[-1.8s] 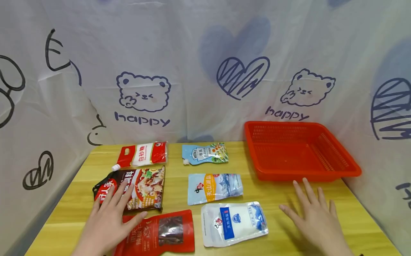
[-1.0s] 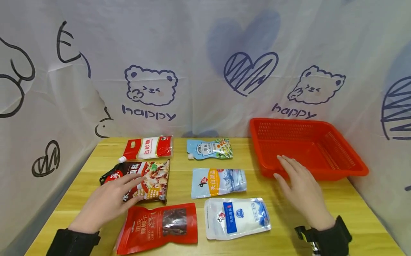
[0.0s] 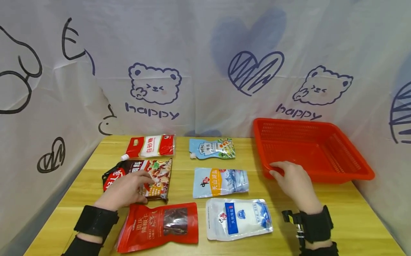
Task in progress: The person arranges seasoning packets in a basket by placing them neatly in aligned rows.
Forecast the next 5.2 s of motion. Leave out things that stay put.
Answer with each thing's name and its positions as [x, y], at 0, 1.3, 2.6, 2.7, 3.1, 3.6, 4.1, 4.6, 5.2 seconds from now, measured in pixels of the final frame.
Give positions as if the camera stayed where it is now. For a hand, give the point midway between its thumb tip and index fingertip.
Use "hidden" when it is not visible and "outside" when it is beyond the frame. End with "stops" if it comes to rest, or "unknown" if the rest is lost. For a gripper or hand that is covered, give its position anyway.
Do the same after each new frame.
dark brown fish seasoning packet: [139, 179] [139, 176] [154, 155] [158, 153] [176, 151] [197, 151] [203, 152] [214, 157] [219, 161]
left hand: [154, 189] [151, 180] [158, 161] [162, 159] [180, 158] [201, 159] [208, 161] [218, 167] [221, 172]
right hand: [266, 166] [266, 167] [266, 166] [266, 166] [265, 166] [265, 165] [258, 153] [248, 150] [245, 156]

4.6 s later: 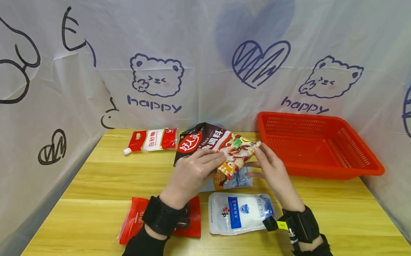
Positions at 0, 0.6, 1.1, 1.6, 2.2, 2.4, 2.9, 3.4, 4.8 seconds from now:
dark brown fish seasoning packet: [217, 151] [222, 154] [226, 149] [236, 140] [233, 140] [230, 140] [223, 137] [224, 140] [240, 153]
left hand: [221, 161] [225, 166] [224, 162] [214, 144] [207, 145] [205, 144] [199, 141] [197, 138] [209, 144]
right hand: [252, 144] [249, 150] [252, 148] [262, 144] [260, 144] [255, 145] [248, 148] [248, 147] [255, 148]

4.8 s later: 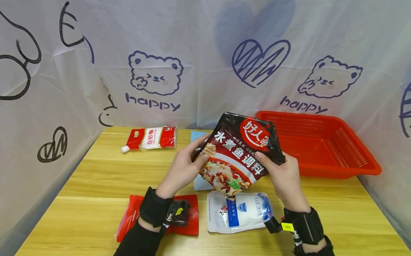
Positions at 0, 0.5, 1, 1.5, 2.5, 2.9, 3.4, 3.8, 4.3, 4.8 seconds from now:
dark brown fish seasoning packet: [239, 153] [279, 128] [329, 112] [346, 119] [350, 138] [351, 138] [354, 139] stops
left hand: [208, 143] [217, 135] [251, 139] [263, 147] [263, 147] [263, 147] [262, 147] [262, 147] [263, 147] [239, 128]
right hand: [254, 148] [289, 130] [333, 110] [350, 115] [366, 136] [375, 129] [312, 134] [277, 158] [271, 160] [271, 159]

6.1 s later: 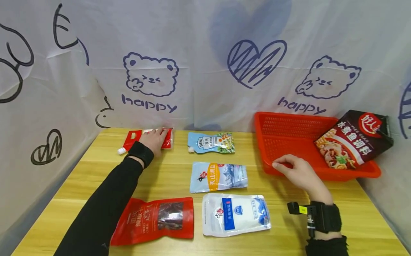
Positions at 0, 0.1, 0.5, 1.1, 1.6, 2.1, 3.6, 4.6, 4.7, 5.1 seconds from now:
red and white sugar pouch: [148, 139] [148, 139] [148, 140] [149, 148] [153, 146] [160, 144] [199, 164] [210, 164] [211, 162] [217, 156]
left hand: [165, 139] [165, 139] [166, 139] [166, 143] [168, 141] [170, 138] [210, 159] [223, 170] [223, 170] [209, 156]
right hand: [267, 162] [267, 162] [267, 162] [267, 162] [267, 162] [267, 161] [232, 151] [234, 154] [236, 152] [243, 148]

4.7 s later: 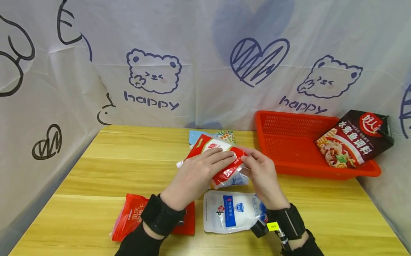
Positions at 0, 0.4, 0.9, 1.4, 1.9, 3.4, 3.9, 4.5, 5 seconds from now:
red and white sugar pouch: [214, 159] [219, 153] [226, 143] [224, 141] [214, 143] [222, 164] [223, 164] [236, 149] [239, 148]
left hand: [225, 167] [211, 154] [191, 135] [205, 138] [191, 136] [211, 145] [211, 146] [219, 154] [220, 157]
right hand: [238, 150] [245, 146] [256, 140] [256, 139] [244, 145] [233, 151] [235, 151] [247, 145] [250, 143]

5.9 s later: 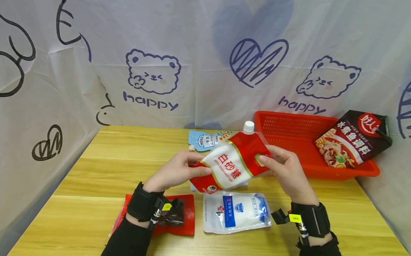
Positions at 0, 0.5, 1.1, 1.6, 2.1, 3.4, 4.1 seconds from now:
red and white sugar pouch: [230, 162] [234, 164] [266, 136] [309, 113] [327, 126] [333, 141] [335, 140]
left hand: [212, 166] [213, 161] [217, 133] [245, 134] [258, 146] stops
right hand: [252, 149] [253, 151] [289, 127] [329, 104] [340, 111] [342, 128] [341, 119]

